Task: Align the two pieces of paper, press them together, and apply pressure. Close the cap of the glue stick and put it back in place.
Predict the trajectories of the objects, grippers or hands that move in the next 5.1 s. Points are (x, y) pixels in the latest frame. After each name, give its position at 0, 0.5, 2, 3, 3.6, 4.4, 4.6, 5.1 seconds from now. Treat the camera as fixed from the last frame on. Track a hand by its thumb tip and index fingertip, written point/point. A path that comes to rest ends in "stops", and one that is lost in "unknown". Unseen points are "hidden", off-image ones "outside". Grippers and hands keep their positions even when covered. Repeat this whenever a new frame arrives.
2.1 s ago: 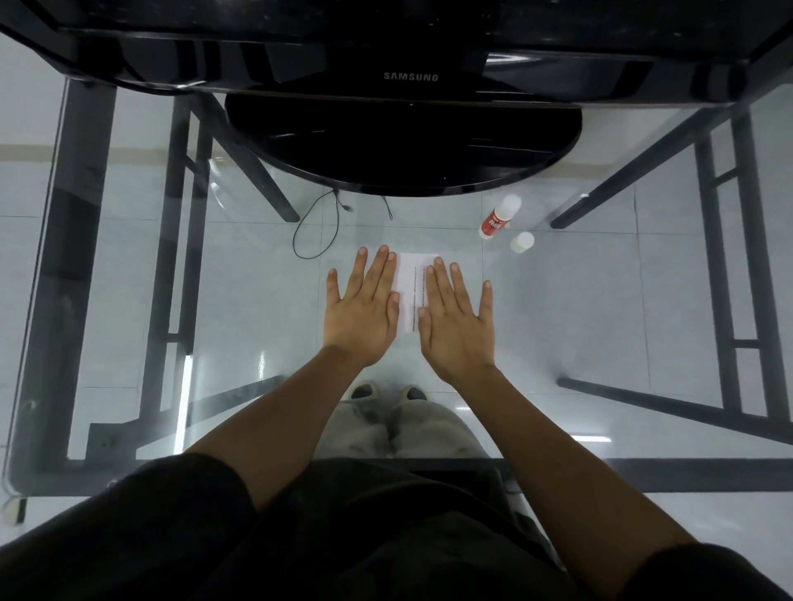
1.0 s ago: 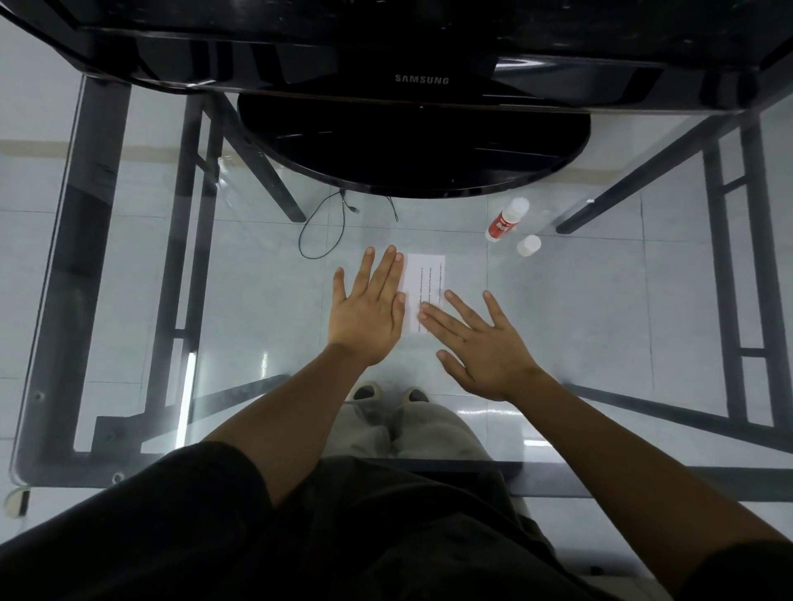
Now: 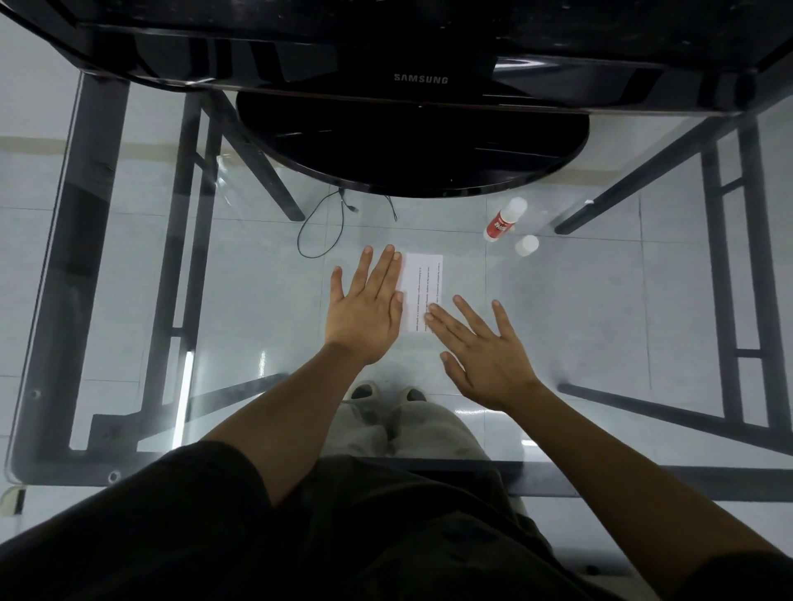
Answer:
left hand: (400, 293)/(389, 250) (400, 293)/(390, 250) (401, 332)/(407, 286) (386, 312)/(413, 282) (396, 293)/(409, 256) (449, 257)/(439, 207) (492, 243)/(475, 198) (509, 221)/(493, 207)
right hand: (439, 353)/(434, 314) (442, 322)/(441, 279) (419, 299)/(433, 257) (419, 301)/(431, 260) (418, 301)/(432, 260) (461, 299)/(485, 261) (487, 310)/(513, 274) (488, 305)/(513, 273)

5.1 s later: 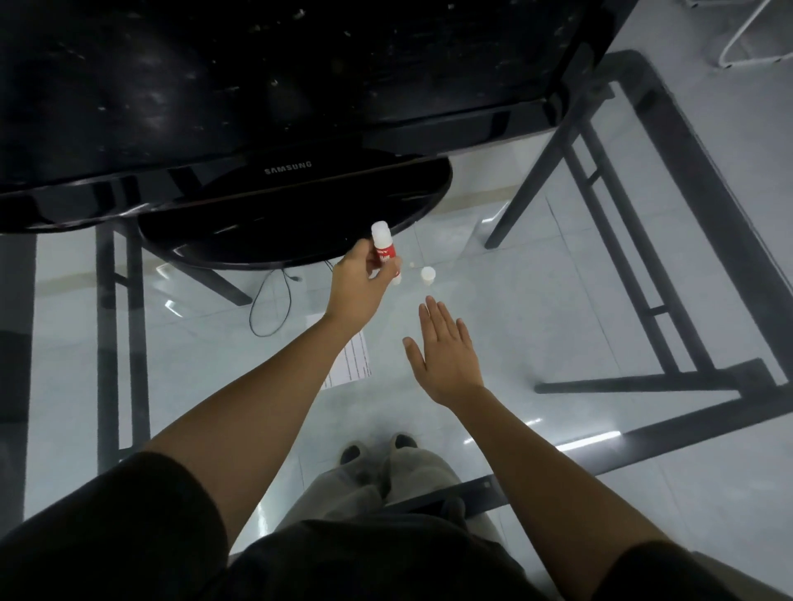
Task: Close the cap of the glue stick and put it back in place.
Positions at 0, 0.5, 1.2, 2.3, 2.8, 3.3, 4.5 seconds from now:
red and white glue stick: (387, 252) (300, 204) (296, 216) (287, 196) (287, 206) (285, 205) (295, 232)
white glue stick cap: (428, 275) (428, 275) (428, 275) (428, 275) hidden hidden (364, 188)
left hand: (396, 260)/(383, 251) (309, 220)/(263, 221) (273, 251)/(282, 252) (257, 221)/(288, 234) (272, 226)/(274, 226) (286, 248)/(265, 227) (296, 271)/(276, 251)
right hand: (407, 336)/(423, 301) (340, 199)/(343, 188) (297, 182)/(292, 206) (302, 165)/(286, 181) (298, 178)/(287, 197) (402, 261)/(414, 220) (368, 198)/(359, 164)

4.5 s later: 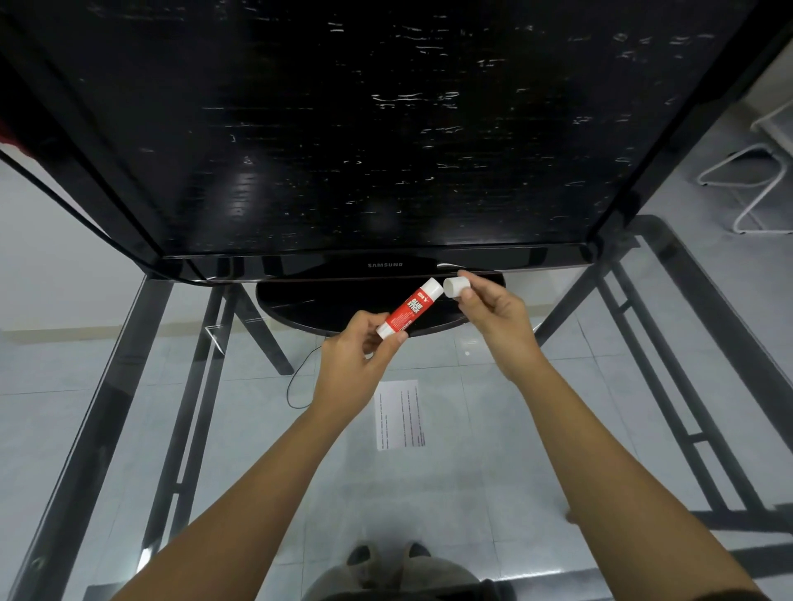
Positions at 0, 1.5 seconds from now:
red and white glue stick: (410, 309) (439, 358)
white glue stick cap: (456, 288) (450, 347)
left hand: (405, 336)/(393, 320) (369, 375)/(356, 350)
right hand: (461, 294)/(457, 271) (439, 359)/(439, 360)

